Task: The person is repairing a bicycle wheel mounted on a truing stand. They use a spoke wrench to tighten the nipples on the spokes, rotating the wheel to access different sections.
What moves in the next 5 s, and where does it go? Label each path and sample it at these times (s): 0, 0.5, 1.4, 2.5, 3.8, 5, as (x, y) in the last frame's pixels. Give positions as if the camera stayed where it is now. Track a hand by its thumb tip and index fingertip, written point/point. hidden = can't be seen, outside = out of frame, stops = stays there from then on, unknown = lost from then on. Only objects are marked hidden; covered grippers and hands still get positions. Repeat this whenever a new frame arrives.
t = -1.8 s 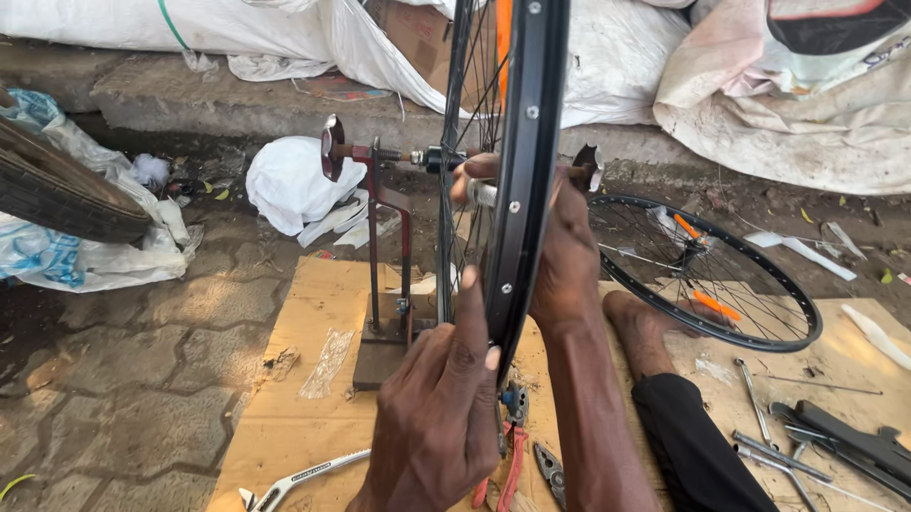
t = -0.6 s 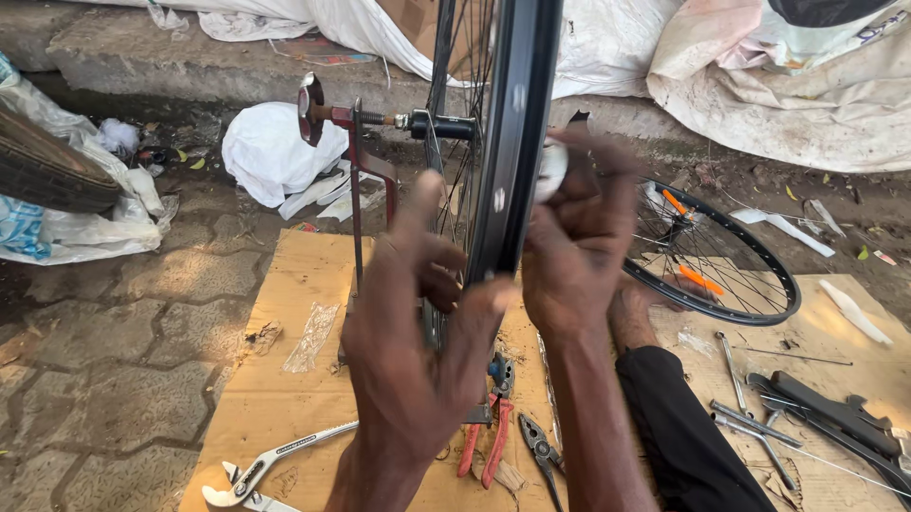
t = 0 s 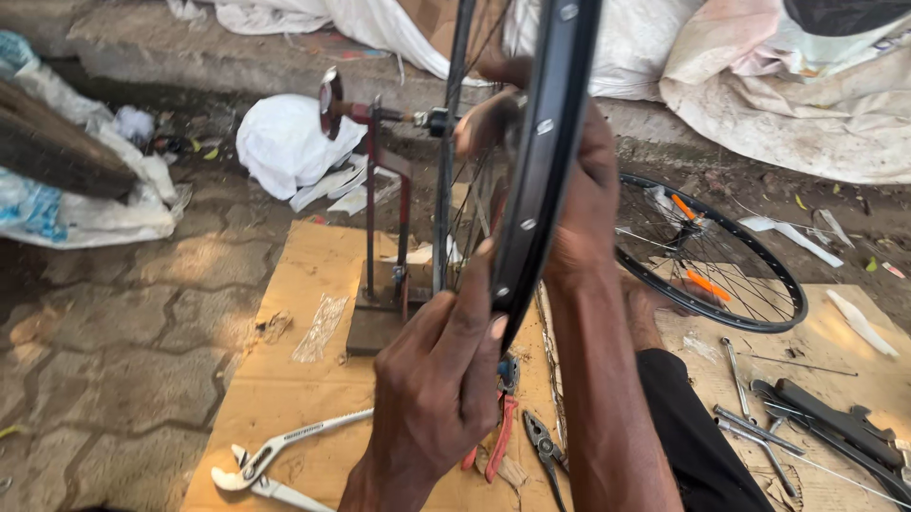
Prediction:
round silver spoke wrench: (510, 121) (504, 116) (502, 116) (509, 141) (507, 157) (493, 161)
left hand: (487, 322)/(474, 249) (482, 320)/(470, 247) (486, 301)/(472, 224) (482, 320)/(475, 242) (488, 320)/(477, 242) (484, 295)/(472, 225)
right hand: (516, 113)/(495, 90) (491, 127)/(526, 111) (513, 156)/(519, 122) (501, 192)/(543, 192) (518, 160)/(507, 126) (486, 190)/(527, 191)

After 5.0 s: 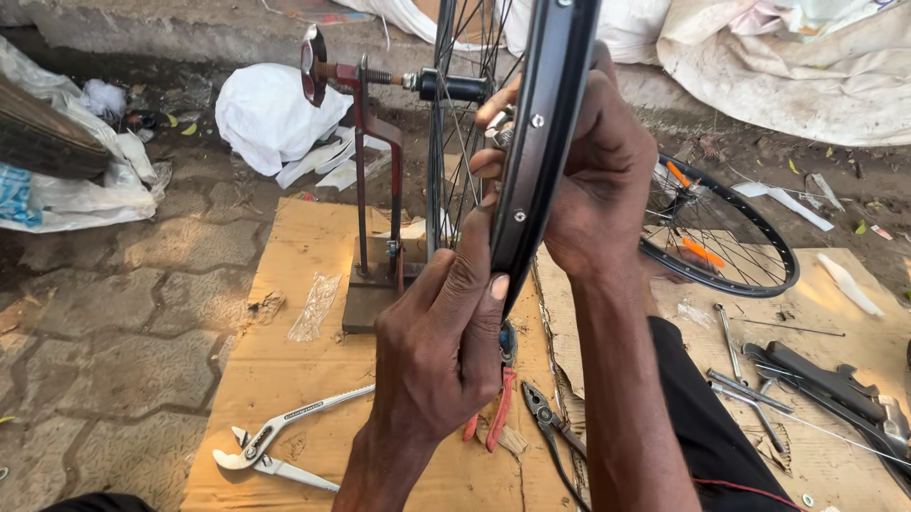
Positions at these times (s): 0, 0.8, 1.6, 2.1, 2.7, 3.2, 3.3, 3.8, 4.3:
black spoked bicycle wheel: (527, 107) (515, 117) (528, 104) (533, 94) (542, 92) (528, 111) (534, 115) (534, 103) (543, 97)
round silver spoke wrench: (501, 128) (577, 75) (500, 120) (569, 165) (505, 109) (507, 124) (521, 96) (503, 129) (520, 148)
left hand: (493, 274)/(480, 199) (516, 251)/(475, 183) (494, 290)/(478, 206) (493, 297)/(475, 214) (499, 293)/(483, 204) (495, 291)/(481, 208) (496, 284)/(481, 211) (495, 283)/(481, 202) (511, 289)/(476, 205)
right hand: (494, 160)/(538, 160) (562, 107)/(570, 71) (533, 118)/(516, 112) (549, 196)/(609, 158) (531, 134)/(521, 96) (485, 150)/(543, 121) (480, 132)/(543, 124) (500, 144)/(525, 136) (535, 154)/(568, 100)

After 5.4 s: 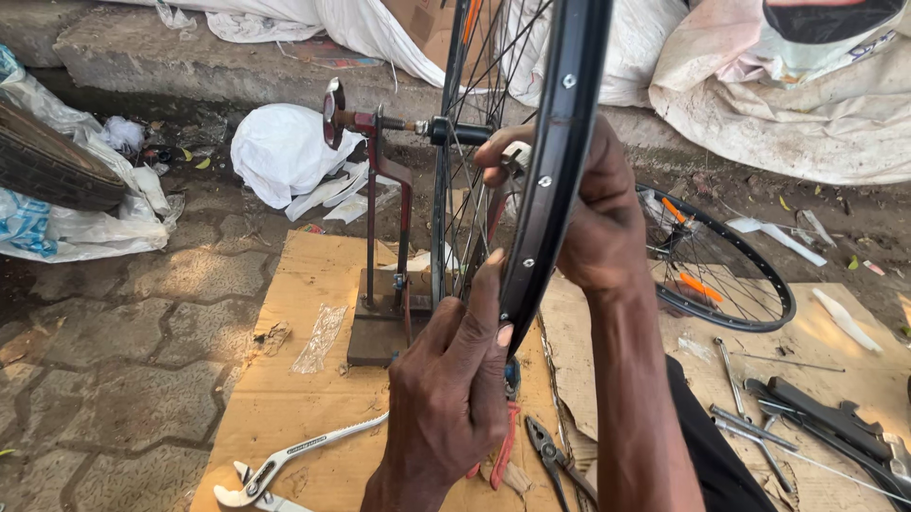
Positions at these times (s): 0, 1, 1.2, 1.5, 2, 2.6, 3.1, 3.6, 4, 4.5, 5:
black spoked bicycle wheel: (538, 142) (535, 149) (542, 147) (536, 152) (539, 150) (538, 145) (532, 148) (537, 145) (542, 148) (530, 158) (548, 251)
round silver spoke wrench: (515, 158) (513, 167) (521, 161) (525, 132) (517, 170) (501, 165) (500, 192) (511, 204) (520, 176) (525, 328) (528, 422)
left hand: (491, 332)/(483, 257) (489, 338)/(484, 266) (495, 334)/(488, 263) (493, 331)/(490, 263) (498, 324)/(491, 257) (500, 331)/(484, 255) (492, 328)/(486, 251) (494, 335)/(485, 260) (501, 332)/(495, 259) (495, 327)/(487, 258) (509, 244)/(494, 203)
right hand: (524, 180)/(557, 188) (541, 138)/(515, 131) (527, 166)/(531, 131) (491, 156)/(541, 156) (503, 196)/(548, 185) (511, 195)/(495, 164) (533, 186)/(498, 180) (495, 221)/(528, 177) (525, 200)/(555, 205) (526, 224)/(560, 226) (503, 439)/(526, 432)

